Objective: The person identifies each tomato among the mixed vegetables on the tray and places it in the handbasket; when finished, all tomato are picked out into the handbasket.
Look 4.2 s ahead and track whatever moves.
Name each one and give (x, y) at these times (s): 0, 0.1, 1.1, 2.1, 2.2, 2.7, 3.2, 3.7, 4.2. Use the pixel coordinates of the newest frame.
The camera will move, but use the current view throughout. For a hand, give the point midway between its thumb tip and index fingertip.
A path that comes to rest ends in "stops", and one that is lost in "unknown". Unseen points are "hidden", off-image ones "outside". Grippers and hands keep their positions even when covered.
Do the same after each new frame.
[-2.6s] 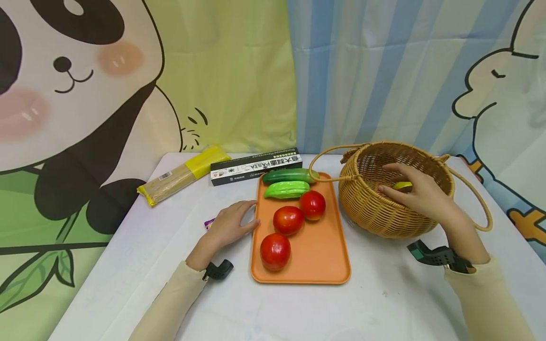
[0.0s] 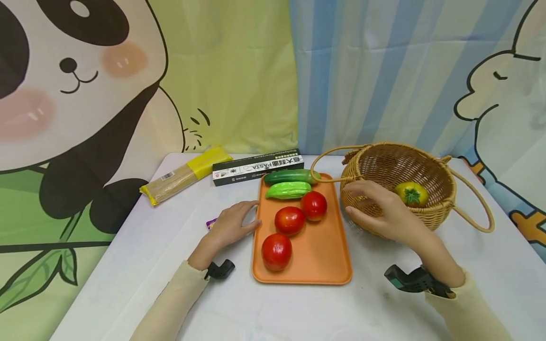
red tomato with yellow-green top: (314, 206) (314, 206) (314, 206) (316, 209) (317, 209) (318, 209) (320, 209) (320, 208) (327, 204)
right hand: (346, 204) (340, 206) (312, 216) (306, 216) (307, 215) (309, 216) (311, 216) (313, 216) (321, 212)

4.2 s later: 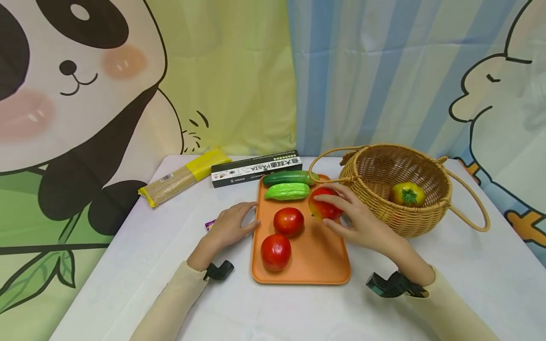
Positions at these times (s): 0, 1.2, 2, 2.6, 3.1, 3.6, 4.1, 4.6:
red tomato with yellow-green top: (325, 204) (355, 182) (379, 171) (387, 173) (380, 184) (381, 178) stops
right hand: (319, 212) (350, 191) (373, 176) (382, 172) (382, 172) (381, 176) (376, 183) (366, 188)

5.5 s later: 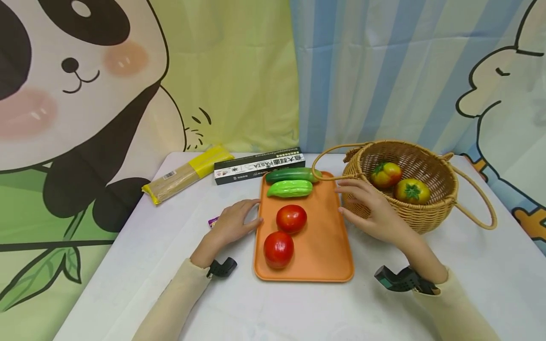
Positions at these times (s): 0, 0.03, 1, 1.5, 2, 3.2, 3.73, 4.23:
red oval tomato: (292, 219) (292, 219) (292, 219) (292, 219) (300, 221) (308, 213) (317, 203) (328, 192)
right hand: (337, 203) (335, 203) (300, 219) (289, 225) (294, 227) (301, 220) (311, 212) (324, 202)

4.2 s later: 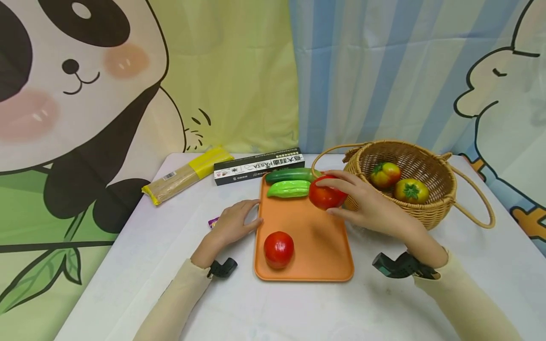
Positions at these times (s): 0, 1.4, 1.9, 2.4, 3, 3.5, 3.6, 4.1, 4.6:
red oval tomato: (328, 192) (379, 170) (387, 172) (388, 177) (387, 183) stops
right hand: (324, 202) (373, 175) (382, 174) (382, 175) (382, 176) (382, 177) (383, 178) (382, 182) (372, 184)

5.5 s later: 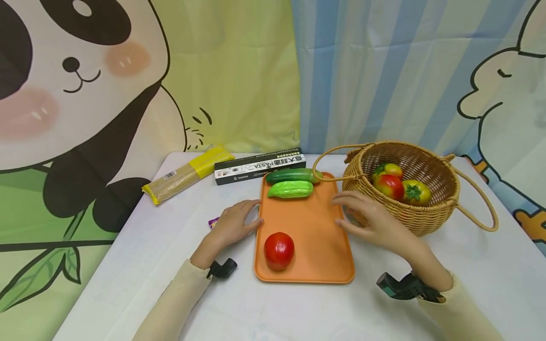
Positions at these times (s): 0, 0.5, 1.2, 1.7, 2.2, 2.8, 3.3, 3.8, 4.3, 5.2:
round red tomato: (279, 250) (279, 250) (279, 250) (279, 250) (284, 251) (292, 247) (299, 237) (308, 226) (318, 212) (355, 182)
right hand: (334, 215) (311, 229) (285, 248) (271, 257) (274, 260) (282, 254) (290, 245) (299, 234) (310, 219) (350, 187)

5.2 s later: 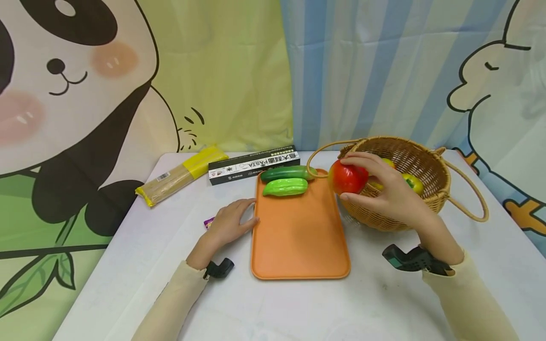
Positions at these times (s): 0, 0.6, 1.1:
round red tomato: (348, 177) (374, 167) hidden
right hand: (343, 182) (368, 171) unknown

